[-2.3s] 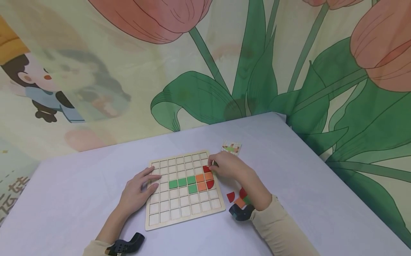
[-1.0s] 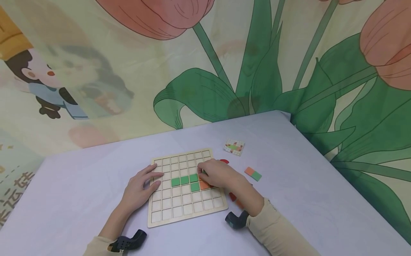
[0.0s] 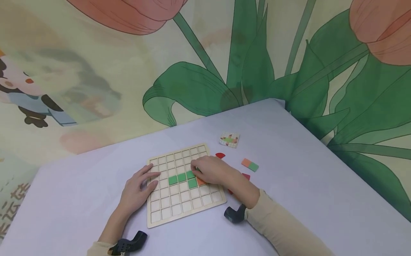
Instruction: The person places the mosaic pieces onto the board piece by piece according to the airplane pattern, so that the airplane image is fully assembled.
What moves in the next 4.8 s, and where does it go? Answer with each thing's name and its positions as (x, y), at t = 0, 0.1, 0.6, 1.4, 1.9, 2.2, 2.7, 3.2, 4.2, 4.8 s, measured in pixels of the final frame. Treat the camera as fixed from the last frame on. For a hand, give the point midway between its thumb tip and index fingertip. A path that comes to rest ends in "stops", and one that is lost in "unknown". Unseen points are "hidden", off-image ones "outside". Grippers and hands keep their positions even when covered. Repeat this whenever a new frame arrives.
green square tile: hidden hidden (204, 163) (190, 175) (181, 183) (180, 184) (181, 187) (182, 190) hidden (182, 187)
right hand: (193, 173) (193, 173) (198, 171) (186, 178) (178, 186) (178, 186) (177, 188) (178, 187) (180, 191) (206, 168)

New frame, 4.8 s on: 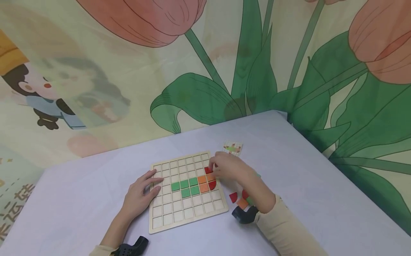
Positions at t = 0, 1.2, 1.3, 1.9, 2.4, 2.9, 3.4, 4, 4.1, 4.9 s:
green square tile: (258, 176) (258, 176) (258, 176) (253, 177) hidden hidden hidden (226, 177) (223, 177) (222, 177)
orange square tile: hidden (247, 172) (247, 172) (244, 172) (228, 175) (230, 176) (229, 177) hidden hidden hidden
right hand: (210, 175) (245, 175) (245, 175) (242, 176) (227, 181) (229, 179) (223, 175) (218, 177) stops

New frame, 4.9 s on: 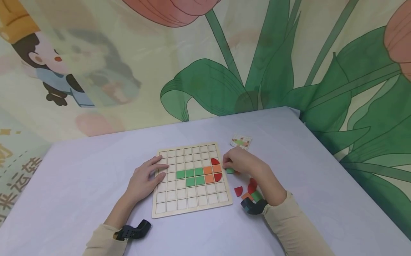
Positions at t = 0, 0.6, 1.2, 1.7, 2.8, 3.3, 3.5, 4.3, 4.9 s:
green square tile: (230, 171) (229, 171) (230, 172) (231, 172) (218, 165) (194, 174) (186, 177) (184, 182) (182, 190)
right hand: (223, 170) (221, 169) (217, 163) (219, 168) (213, 165) (189, 179) (185, 177) (183, 182) (181, 183)

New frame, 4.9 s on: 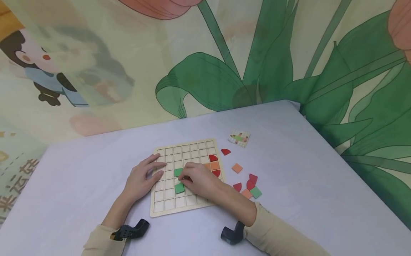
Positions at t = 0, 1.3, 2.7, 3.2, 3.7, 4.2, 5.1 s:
right hand: (178, 182) (208, 166) (178, 186) (178, 186) (178, 185) (178, 185) (223, 152)

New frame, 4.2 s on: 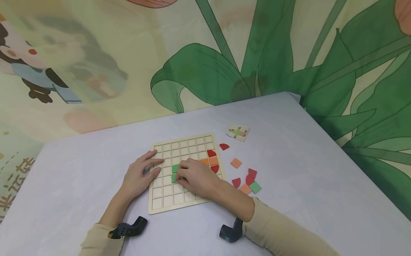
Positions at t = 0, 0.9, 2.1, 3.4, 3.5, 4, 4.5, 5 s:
right hand: (176, 182) (222, 148) (219, 149) (218, 146) (217, 146) (217, 146) (218, 148) (218, 151)

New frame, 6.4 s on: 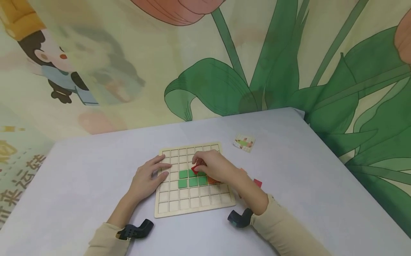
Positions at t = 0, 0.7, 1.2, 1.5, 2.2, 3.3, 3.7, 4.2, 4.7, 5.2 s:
red quarter-circle tile: (196, 168) (175, 174) stops
right hand: (193, 168) (169, 173) (168, 177) (167, 176) (168, 176) (192, 170) (247, 183) (249, 185) (252, 189) (253, 190)

